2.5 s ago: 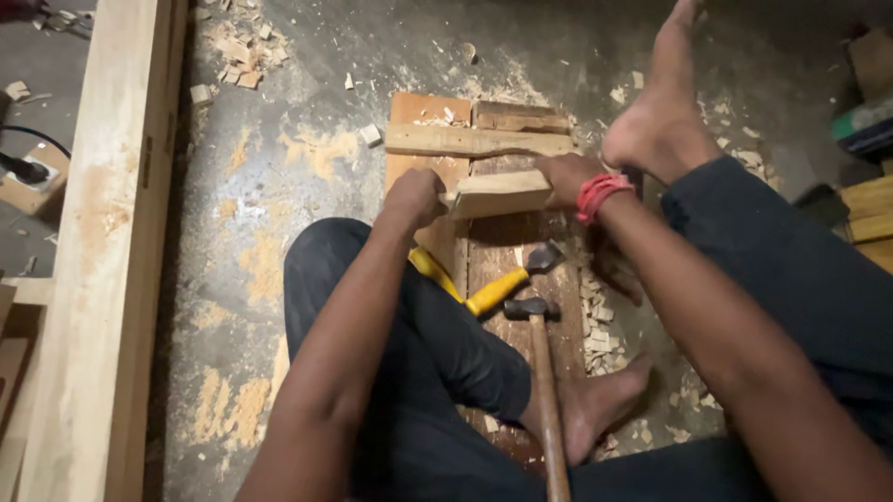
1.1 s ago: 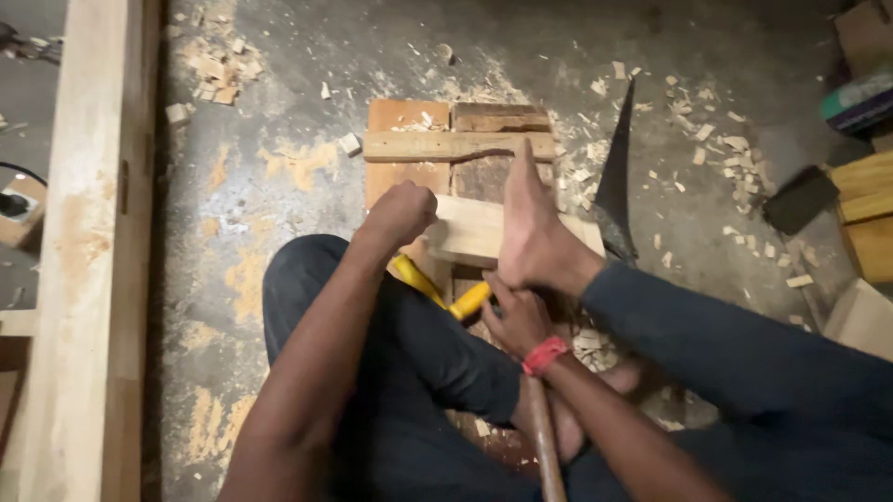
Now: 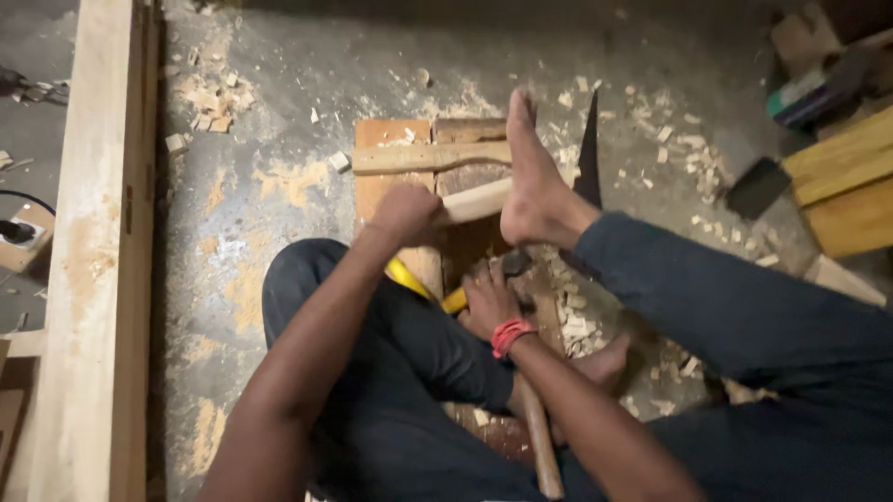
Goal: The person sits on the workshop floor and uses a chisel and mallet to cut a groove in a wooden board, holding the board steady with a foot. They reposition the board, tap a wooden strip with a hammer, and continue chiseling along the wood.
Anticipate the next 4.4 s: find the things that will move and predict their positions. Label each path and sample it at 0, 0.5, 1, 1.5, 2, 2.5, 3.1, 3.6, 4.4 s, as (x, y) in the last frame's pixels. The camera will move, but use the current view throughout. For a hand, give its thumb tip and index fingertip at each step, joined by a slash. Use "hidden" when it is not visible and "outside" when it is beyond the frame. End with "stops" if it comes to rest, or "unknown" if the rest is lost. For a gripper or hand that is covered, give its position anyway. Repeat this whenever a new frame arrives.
short wooden board with tenon ends: (488, 201) (478, 179) (473, 210) stops
wide chisel with yellow handle: (463, 296) (463, 296) (463, 296) (465, 283) (455, 208) (382, 84) (402, 114) (404, 105) (406, 108)
ball-peen hammer with wooden handle: (532, 397) (532, 397) (532, 397) (532, 397) (532, 397) (532, 397) (532, 379) stops
left hand: (442, 233)/(431, 217) (438, 194)/(431, 165) (436, 225)/(433, 192) (430, 215)/(417, 212) (386, 145)/(390, 160) (438, 118)/(428, 102) (426, 109)/(426, 117) (429, 116)/(422, 122) (431, 120)/(425, 127)
right hand: (464, 313)/(465, 277) (466, 308)/(465, 272) (465, 313)/(464, 277) (474, 312)/(470, 280) (474, 265)/(473, 240) (490, 176)/(487, 142) (476, 216)/(496, 100) (460, 229)/(493, 97) (459, 226)/(494, 96)

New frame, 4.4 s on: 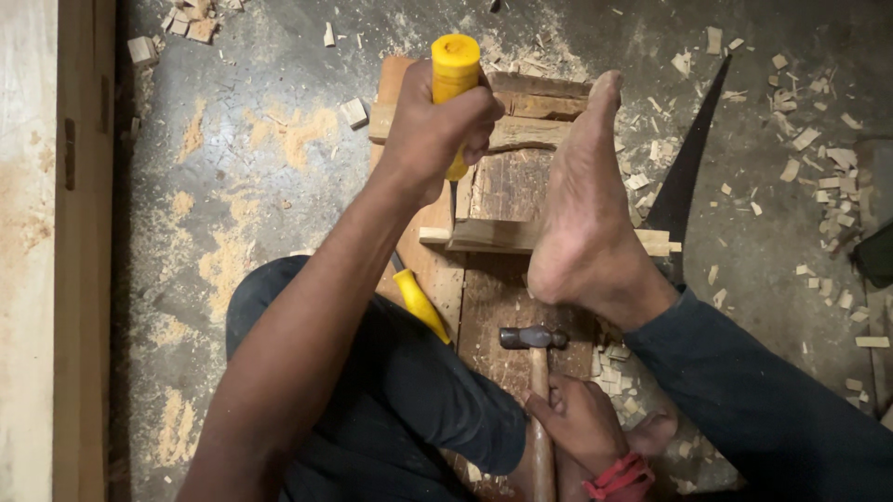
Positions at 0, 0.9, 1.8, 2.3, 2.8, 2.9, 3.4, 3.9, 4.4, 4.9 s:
wide chisel with yellow handle: (455, 149) (446, 139) (455, 134) (468, 137) (479, 118) (478, 119) (480, 142) (467, 171) (474, 172) (484, 170)
ball-peen hammer with wooden handle: (540, 397) (537, 397) (538, 399) (558, 389) (613, 334) (698, 264) (597, 62) (563, 116) (598, 105) (655, 91)
left hand: (493, 100)/(483, 110) (480, 81)/(474, 89) (490, 75)/(485, 84) (507, 95)/(501, 109) (525, 113)/(509, 126) (520, 119)/(506, 129) (517, 161)/(501, 158) (505, 189)/(491, 180) (511, 192)/(495, 180) (520, 192)/(513, 168)
right hand: (501, 282)/(608, 96) (497, 280)/(608, 91) (503, 291)/(606, 98) (510, 278)/(601, 89) (588, 366)/(583, 319) (564, 318)/(592, 204) (571, 231)/(692, 32) (536, 246)/(623, 90) (548, 233)/(624, 101) (615, 178)/(615, 118)

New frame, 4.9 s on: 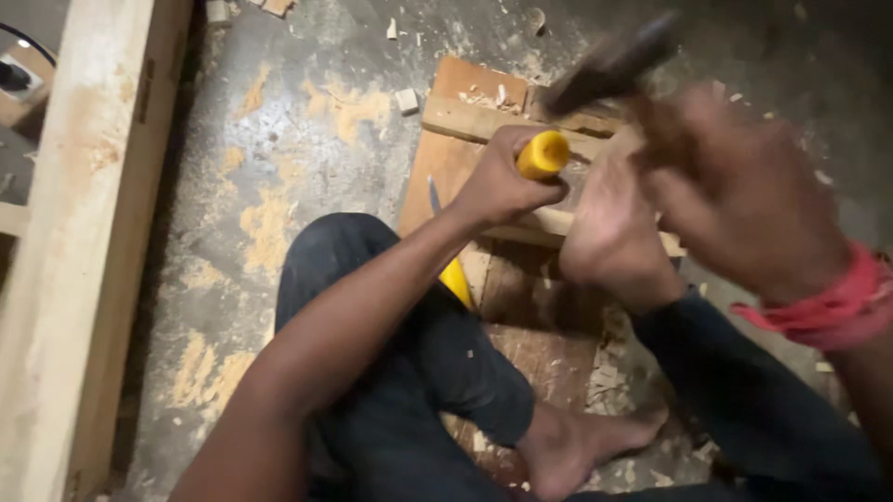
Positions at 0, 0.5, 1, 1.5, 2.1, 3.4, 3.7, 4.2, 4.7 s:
wide chisel with yellow handle: (536, 163) (520, 167) (502, 149) (493, 201) (521, 133) (545, 149) (547, 158) (534, 161) (538, 169)
ball-peen hammer with wooden handle: (661, 132) (696, 167) (628, 180) (733, 348) (734, 370) hidden (820, 290) (770, 264) (715, 232)
left hand: (564, 186)/(561, 164) (547, 191)/(541, 171) (552, 162)/(527, 155) (547, 214)/(514, 211) (574, 96)/(558, 103) (581, 169)/(563, 159) (582, 181)/(563, 163) (572, 183)/(553, 164) (574, 193)/(561, 175)
right hand: (662, 174)/(667, 126) (664, 200)/(692, 147) (617, 217)/(630, 176) (687, 348)/(719, 340) (695, 378)/(711, 371) (640, 236)/(743, 132) (546, 244)/(648, 104) (560, 235)/(665, 104) (558, 238)/(652, 112)

